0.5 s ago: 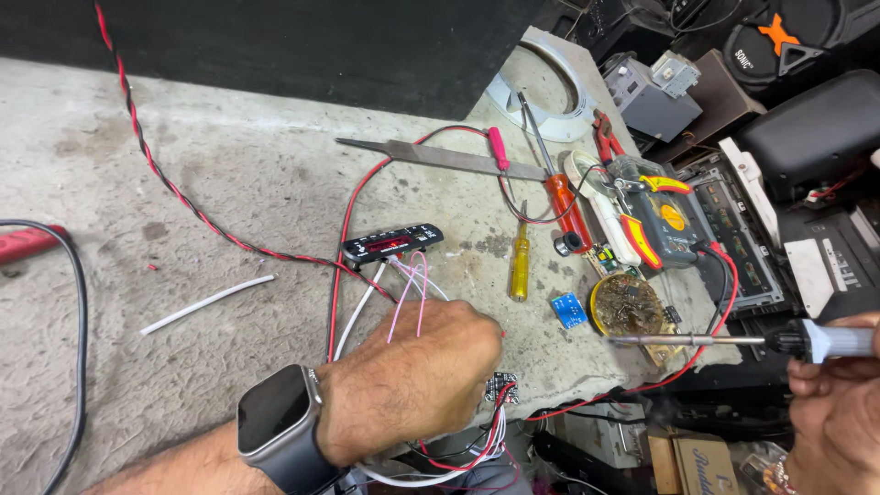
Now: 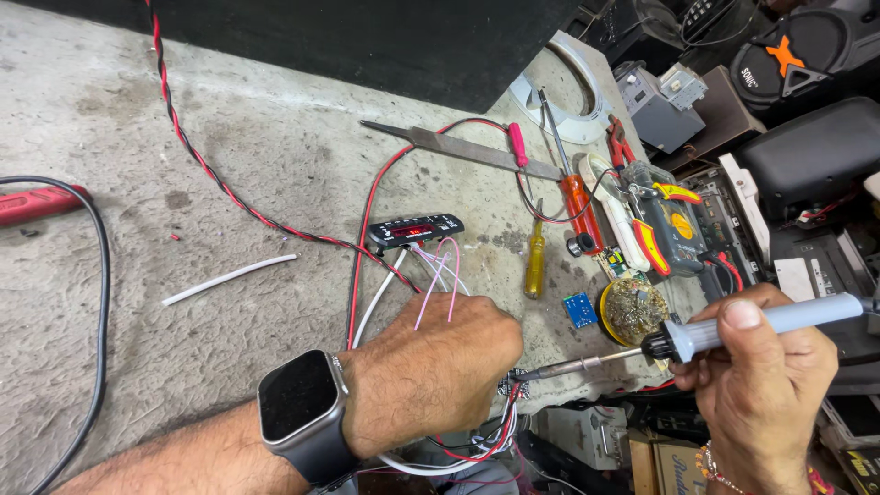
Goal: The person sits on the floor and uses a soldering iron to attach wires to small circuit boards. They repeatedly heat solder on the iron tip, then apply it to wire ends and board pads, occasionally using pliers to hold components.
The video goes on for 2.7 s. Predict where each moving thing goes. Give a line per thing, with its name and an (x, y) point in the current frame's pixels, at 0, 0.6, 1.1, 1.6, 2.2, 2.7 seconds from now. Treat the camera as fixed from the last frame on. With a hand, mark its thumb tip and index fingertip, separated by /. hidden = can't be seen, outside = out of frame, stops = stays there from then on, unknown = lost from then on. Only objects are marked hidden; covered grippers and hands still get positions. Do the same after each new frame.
soldering iron with pale blue handle: (670, 342) (657, 341) (655, 368) (653, 366) (807, 387) (794, 463)
right hand: (745, 307)/(710, 327) (728, 306)/(695, 331) (735, 350)/(708, 353) (740, 351)/(710, 348) (871, 377)/(821, 373) outside

